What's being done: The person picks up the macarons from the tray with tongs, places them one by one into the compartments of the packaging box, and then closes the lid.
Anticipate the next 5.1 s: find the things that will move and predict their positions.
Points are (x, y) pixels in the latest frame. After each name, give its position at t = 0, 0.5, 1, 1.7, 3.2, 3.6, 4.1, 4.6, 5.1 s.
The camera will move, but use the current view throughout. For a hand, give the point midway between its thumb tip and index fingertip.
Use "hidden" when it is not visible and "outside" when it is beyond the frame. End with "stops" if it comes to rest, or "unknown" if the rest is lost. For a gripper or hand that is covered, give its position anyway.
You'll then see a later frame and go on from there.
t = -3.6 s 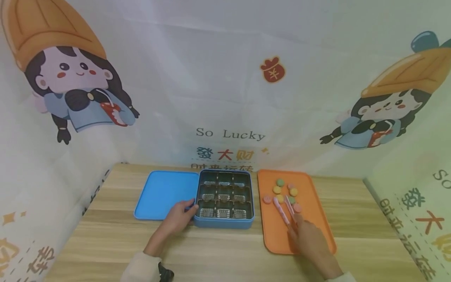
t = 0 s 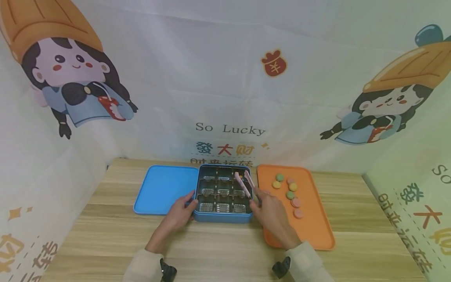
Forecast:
pink tongs: (247, 186) (263, 181) (285, 185) (284, 182) (252, 176) (245, 177) (239, 179) (236, 182) (235, 182)
green macaron: (280, 178) (280, 178) (280, 178) (281, 177) hidden hidden hidden hidden (223, 178)
right hand: (246, 189) (256, 189) (276, 193) (278, 192) (250, 183) (244, 184) (238, 185) stops

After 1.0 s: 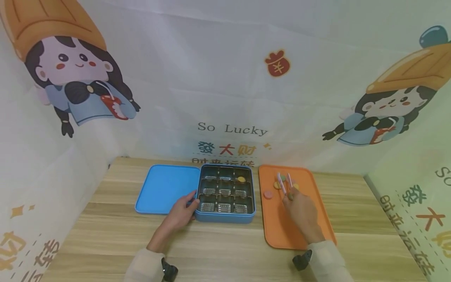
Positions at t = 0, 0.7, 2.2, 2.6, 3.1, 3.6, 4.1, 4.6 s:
pink tongs: (287, 186) (286, 182) (254, 177) (246, 178) (240, 179) (237, 182) (237, 182) (249, 178)
green macaron: (283, 178) (283, 178) hidden hidden hidden hidden (225, 178) (225, 178)
right hand: (278, 194) (280, 192) (252, 184) (245, 184) (239, 185) (236, 186) (236, 184) (248, 183)

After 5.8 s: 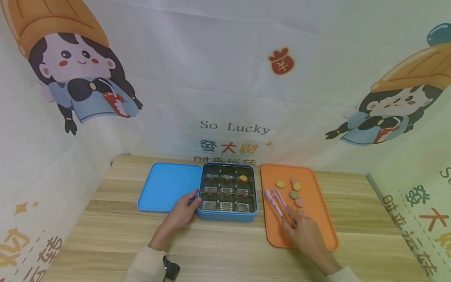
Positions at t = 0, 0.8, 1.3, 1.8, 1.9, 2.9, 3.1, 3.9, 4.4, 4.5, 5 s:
pink tongs: (279, 205) (280, 206) (280, 205) (279, 208) (279, 208) (277, 196) (273, 192) (252, 183) (240, 182) (238, 182) (231, 182)
pink macaron: (271, 193) (273, 194) (273, 194) (271, 197) (271, 196) (270, 184) (267, 180) (245, 171) (234, 170) (232, 170) (225, 171)
right hand: (275, 209) (275, 209) (276, 209) (275, 212) (275, 212) (272, 201) (268, 198) (251, 189) (240, 187) (238, 187) (232, 187)

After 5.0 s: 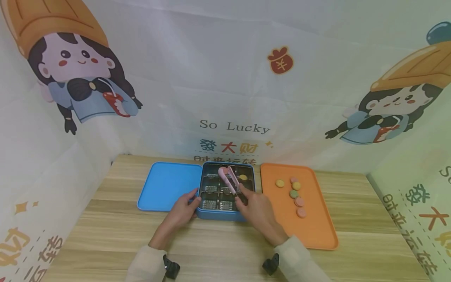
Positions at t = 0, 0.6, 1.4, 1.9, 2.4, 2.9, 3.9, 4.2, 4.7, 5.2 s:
pink tongs: (231, 182) (225, 184) (225, 183) (225, 183) (225, 184) (226, 182) (266, 181) (275, 186) (286, 195) (285, 195)
pink macaron: (225, 171) (219, 173) (218, 172) (218, 173) (208, 174) stops
right hand: (232, 187) (225, 188) (225, 187) (225, 188) (225, 187) (228, 186) (261, 187) (269, 194) (279, 201) (278, 196)

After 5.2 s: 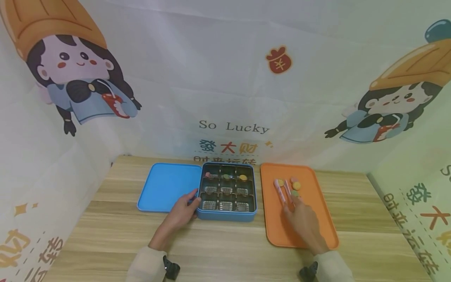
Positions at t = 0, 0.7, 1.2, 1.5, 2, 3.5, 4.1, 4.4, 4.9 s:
pink tongs: (285, 195) (285, 194) (285, 194) (282, 192) (277, 189) (234, 188) (222, 192) (220, 195) (220, 195)
yellow macaron: (280, 183) (281, 182) (280, 182) (277, 180) (272, 177) (227, 175) (214, 179) (211, 182) (211, 182)
right hand: (278, 196) (277, 197) (276, 198) (275, 200) (270, 199) (234, 191) (223, 195) stops

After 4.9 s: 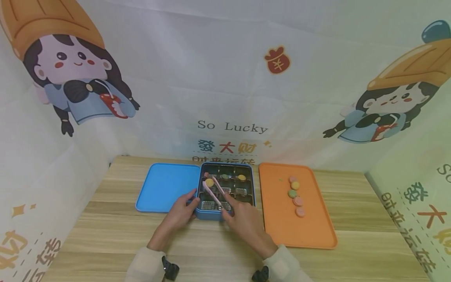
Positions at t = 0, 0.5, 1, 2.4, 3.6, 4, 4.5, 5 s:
pink tongs: (218, 195) (219, 195) (218, 196) (264, 185) (304, 196) (303, 195) (298, 192) (290, 187)
yellow macaron: (295, 186) (295, 186) (295, 186) (295, 186) (295, 186) (297, 184) (293, 180) (283, 175)
right hand: (219, 196) (218, 196) (218, 197) (261, 188) (296, 198) (295, 201) (290, 195) (282, 191)

